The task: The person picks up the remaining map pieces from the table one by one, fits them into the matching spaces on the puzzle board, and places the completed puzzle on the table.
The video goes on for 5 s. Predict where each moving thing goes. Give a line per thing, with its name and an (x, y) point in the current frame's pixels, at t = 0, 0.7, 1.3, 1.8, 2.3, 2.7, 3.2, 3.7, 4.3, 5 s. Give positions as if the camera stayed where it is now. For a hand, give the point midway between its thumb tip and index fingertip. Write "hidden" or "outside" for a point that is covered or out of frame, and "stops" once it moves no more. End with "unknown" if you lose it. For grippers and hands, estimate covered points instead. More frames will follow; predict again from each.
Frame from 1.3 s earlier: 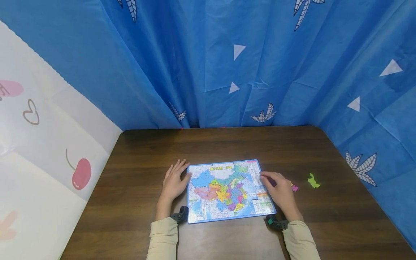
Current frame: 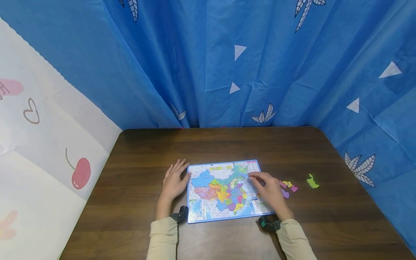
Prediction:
tiny map puzzle piece: (249, 177) (242, 177) (234, 181) (228, 184) (225, 185) stops
right hand: (250, 179) (243, 180) (236, 183) (229, 186) (225, 187) (225, 187) (225, 187) (225, 188) (226, 188) (225, 191)

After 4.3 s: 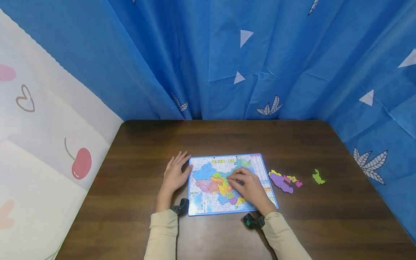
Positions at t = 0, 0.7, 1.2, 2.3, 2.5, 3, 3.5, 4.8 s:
right hand: (228, 182) (227, 186) (227, 184) (244, 176) (248, 175) (254, 172) (263, 171) (272, 171)

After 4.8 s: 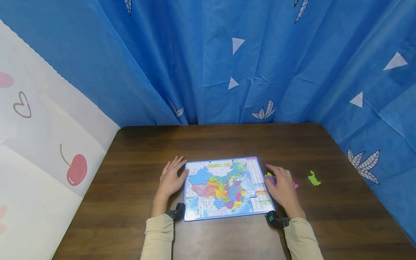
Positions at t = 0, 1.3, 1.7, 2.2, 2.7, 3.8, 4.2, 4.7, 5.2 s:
lime green map puzzle piece: (314, 179) (314, 179) (314, 179) (314, 179) (314, 179) hidden hidden hidden (304, 176)
right hand: (268, 173) (269, 174) (269, 174) (272, 173) (280, 171) (299, 171) (305, 172) stops

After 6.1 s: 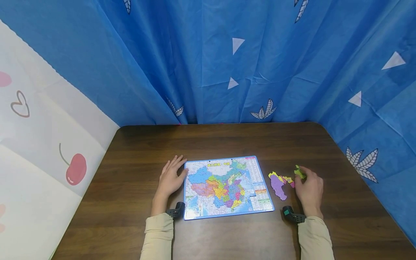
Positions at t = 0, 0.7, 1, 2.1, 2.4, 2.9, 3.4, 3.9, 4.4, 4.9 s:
lime green map puzzle piece: (300, 173) (298, 172) (295, 170) (283, 165) (280, 163) (274, 162) (266, 162) (260, 162) (255, 161) (250, 162)
right hand: (302, 174) (300, 172) (298, 171) (287, 166) (283, 165) (276, 163) (268, 163) (260, 163) (255, 163) (250, 163)

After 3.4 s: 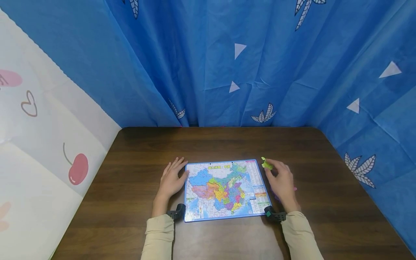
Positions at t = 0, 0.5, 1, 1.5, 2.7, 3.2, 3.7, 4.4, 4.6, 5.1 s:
lime green map puzzle piece: (266, 165) (260, 165) (255, 164) (250, 165) (243, 167) (241, 167) stops
right hand: (268, 166) (261, 166) (255, 166) (251, 166) (243, 168) (241, 170) stops

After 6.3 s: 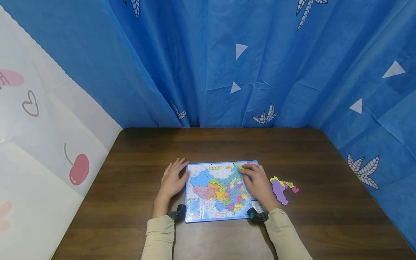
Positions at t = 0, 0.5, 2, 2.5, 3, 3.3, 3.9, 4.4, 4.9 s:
right hand: (241, 173) (240, 174) (240, 175) (241, 176) (244, 177) (246, 178) (252, 178) (261, 178) (271, 180)

